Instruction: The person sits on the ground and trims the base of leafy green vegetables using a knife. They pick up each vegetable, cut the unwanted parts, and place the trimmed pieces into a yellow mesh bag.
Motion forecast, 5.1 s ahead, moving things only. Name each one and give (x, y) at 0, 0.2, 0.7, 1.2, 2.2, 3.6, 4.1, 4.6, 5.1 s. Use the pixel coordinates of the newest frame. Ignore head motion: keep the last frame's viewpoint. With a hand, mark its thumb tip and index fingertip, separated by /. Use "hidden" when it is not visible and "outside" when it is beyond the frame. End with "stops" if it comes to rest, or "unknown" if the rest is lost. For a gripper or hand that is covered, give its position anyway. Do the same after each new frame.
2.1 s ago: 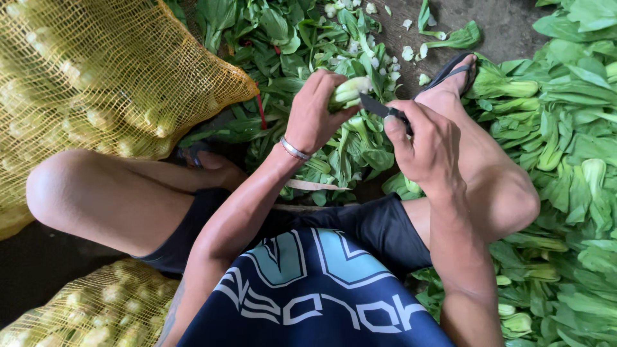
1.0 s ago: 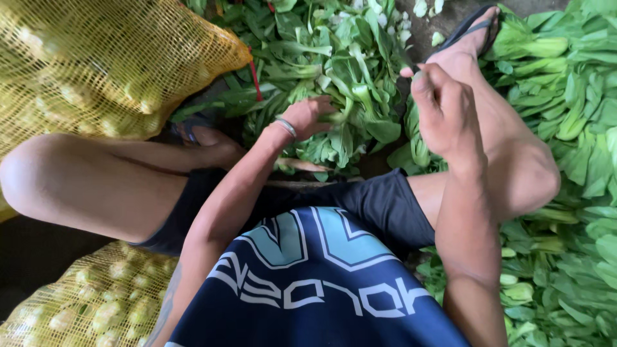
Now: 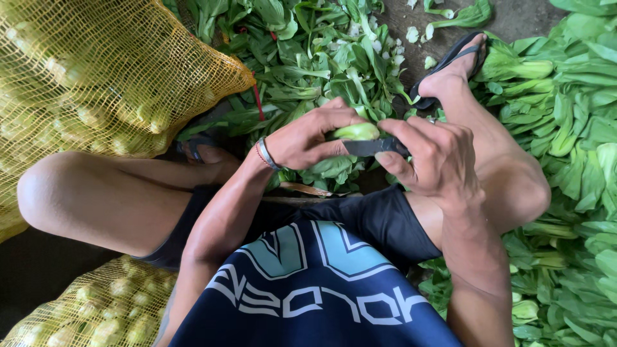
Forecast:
black-handled knife: (376, 147) (395, 133) (383, 118) (434, 120) (525, 123) (398, 64) (382, 81) (399, 73) (399, 95)
small bok choy: (355, 133) (355, 140) (365, 125) hidden hidden hidden hidden hidden hidden
small pale bok choy: hidden hidden hidden hidden hidden (367, 50) (369, 67) (364, 79) (366, 99)
left hand: (353, 154)/(369, 133) (354, 164)/(368, 146) (356, 139)/(352, 121) (329, 106)/(317, 91) (218, 34)/(197, 39) (363, 77)/(372, 35) (353, 88)/(362, 55) (351, 96)/(363, 79) (351, 112)/(362, 88)
right hand: (378, 153)/(385, 126) (398, 141)/(401, 122) (369, 142)/(383, 121) (407, 79)/(441, 42) (421, 73)/(465, 49) (407, 72)/(405, 52) (386, 87)/(390, 68) (410, 74)/(411, 75) (361, 123)/(380, 77)

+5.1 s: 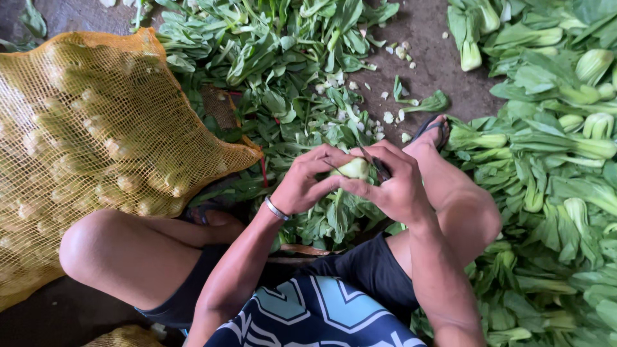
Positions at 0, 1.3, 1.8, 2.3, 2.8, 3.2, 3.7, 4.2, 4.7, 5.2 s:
black-handled knife: (378, 166) (486, 188) (469, 215) (449, 211) (478, 175) (484, 176) (482, 174) (479, 181) (460, 169) (381, 145)
open yellow mesh bag of bok choy: (96, 140) (96, 140) (48, 187) (31, 194) (51, 181) (102, 144) stops
leafy bok choy: hidden hidden hidden hidden hidden (258, 91) (287, 148) (292, 139) (301, 136) (351, 151)
left hand: (342, 180)/(350, 162) (250, 133)/(246, 122) (180, 146)/(175, 133) (168, 153)/(155, 137) (198, 149)/(189, 140) (243, 114)/(244, 94) (267, 158)/(257, 157) (281, 143)/(277, 132) (302, 144)/(297, 125) (353, 171)/(351, 143)
right hand: (351, 188)/(362, 153) (514, 165)/(496, 168) (482, 184)/(470, 187) (464, 178)/(460, 185) (455, 170)/(477, 144) (456, 172)/(480, 145) (446, 177)/(472, 150) (440, 188)/(468, 158) (430, 175)/(436, 156) (349, 158)/(365, 130)

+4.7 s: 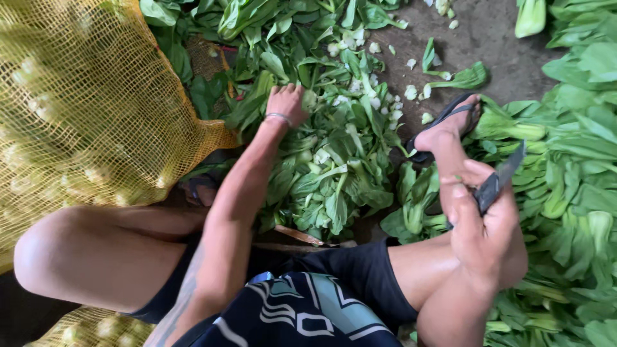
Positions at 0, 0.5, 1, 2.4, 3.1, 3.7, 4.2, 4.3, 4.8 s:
black-handled knife: (495, 185) (403, 150) (411, 149) (406, 176) (387, 162) (363, 187) (415, 169) (384, 187) (543, 239)
leafy bok choy: (308, 99) (364, 147) (336, 144) (340, 163) (332, 147) (343, 168) (340, 182) (355, 186) hidden
left hand: (308, 109)/(305, 85) (363, 169)/(366, 132) (334, 160)/(352, 130) (350, 194)/(343, 138) (322, 162)/(345, 141) (336, 191)/(354, 161) (335, 209)/(355, 169) (349, 210)/(361, 170) (284, 92)/(266, 75)
right hand: (455, 185)/(468, 162) (360, 160)/(385, 126) (385, 160)/(401, 125) (373, 187)/(384, 141) (364, 179)/(381, 145) (358, 202)/(375, 173) (388, 182)/(396, 153) (362, 196)/(373, 160) (474, 123)/(451, 116)

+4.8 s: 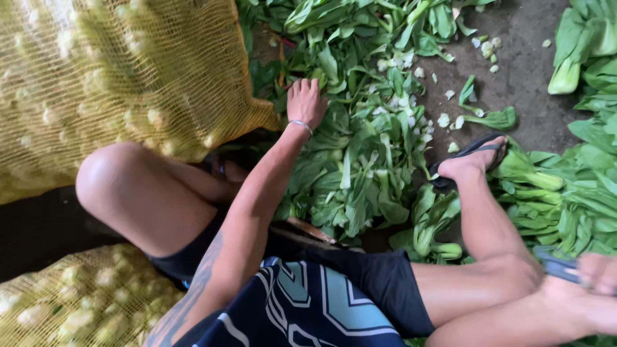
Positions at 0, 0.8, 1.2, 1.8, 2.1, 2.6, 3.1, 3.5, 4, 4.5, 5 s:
black-handled knife: (569, 271) (428, 178) (406, 183) (399, 188) (399, 187) (442, 174) (430, 183) (434, 176) (424, 173) (477, 207) (529, 241)
open yellow mesh bag of bok choy: (116, 77) (116, 77) (116, 77) (116, 77) (116, 77) (116, 77) (116, 77) (116, 77) (116, 77) (116, 77) (84, 101)
large bok choy: (314, 81) (376, 111) (394, 159) (391, 164) (387, 167) (384, 187) (410, 192) (416, 191) (403, 184) hidden hidden
left hand: (330, 95)/(318, 77) (372, 146)/(380, 99) (379, 186)/(391, 142) (381, 197)/(389, 143) (373, 199)/(384, 146) (366, 215)/(387, 165) (373, 163)/(379, 152) (386, 197)/(398, 157) (382, 180)/(401, 169) (302, 101)/(293, 77) (249, 118)/(236, 106)
right hand: (518, 151)/(495, 143) (423, 187)/(433, 169) (404, 193)/(423, 173) (395, 199)/(419, 177) (396, 197)/(419, 177) (438, 178)/(447, 165) (383, 201)/(419, 165) (390, 190)/(417, 166) (392, 182)/(407, 162) (560, 210)/(541, 198) (576, 221)/(550, 221)

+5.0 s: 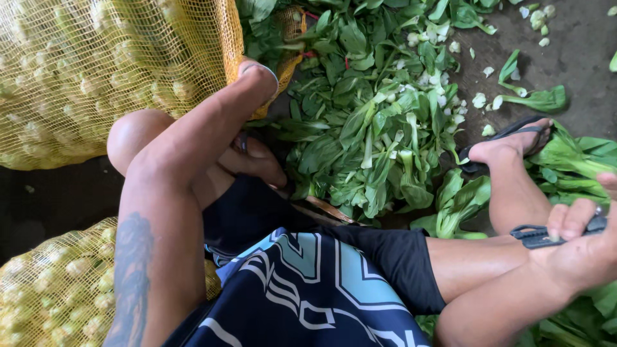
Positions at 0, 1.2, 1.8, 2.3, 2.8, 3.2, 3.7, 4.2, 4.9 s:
black-handled knife: (569, 231) (489, 169) (475, 155) (441, 177) (439, 190) (449, 183) (609, 238) (594, 200) (595, 175)
open yellow mesh bag of bok choy: (116, 67) (216, 55) (216, 55) (216, 55) (216, 55) (216, 55) (216, 55) (109, 56) (106, 36)
plump bok choy: hidden (440, 137) (427, 144) (417, 164) (410, 178) (419, 181) hidden hidden hidden
left hand: (273, 95)/(261, 83) (425, 117)/(439, 140) (436, 170)/(446, 126) (423, 190)/(422, 172) (409, 204)/(407, 187) (410, 202)/(417, 179) (314, 65)/(310, 52) (256, 54)/(245, 50) (272, 59)/(264, 46)
right hand: outside/(598, 210) (433, 168)/(499, 144) (444, 166)/(466, 143) (430, 188)/(451, 166) (440, 195)/(452, 173) (426, 189)/(438, 162) outside/(601, 197) (585, 195)/(604, 161) (563, 168)/(586, 148)

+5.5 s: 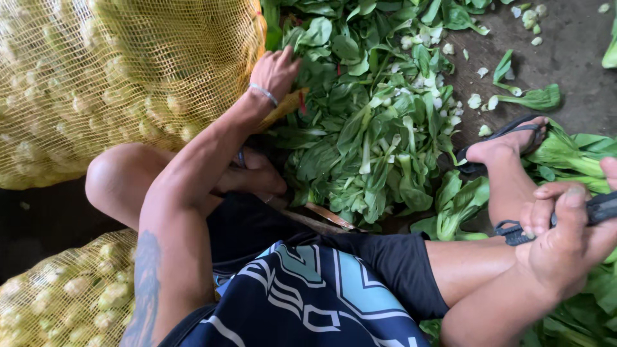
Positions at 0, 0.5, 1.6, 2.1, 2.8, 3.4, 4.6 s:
black-handled knife: (593, 211) (614, 213) (595, 235) (486, 174) (488, 176) (468, 190) (489, 191)
bunch of bok choy: (280, 39) hidden (343, 68) (349, 79) stops
light green bok choy: hidden hidden hidden (417, 114) (418, 184) (417, 151) (422, 176)
right hand: (573, 194)/(606, 170) (576, 203)/(615, 180) (544, 224)/(587, 202) (435, 173)/(486, 136) (464, 184)/(451, 182) (452, 187)/(463, 174) (458, 193)/(468, 182)

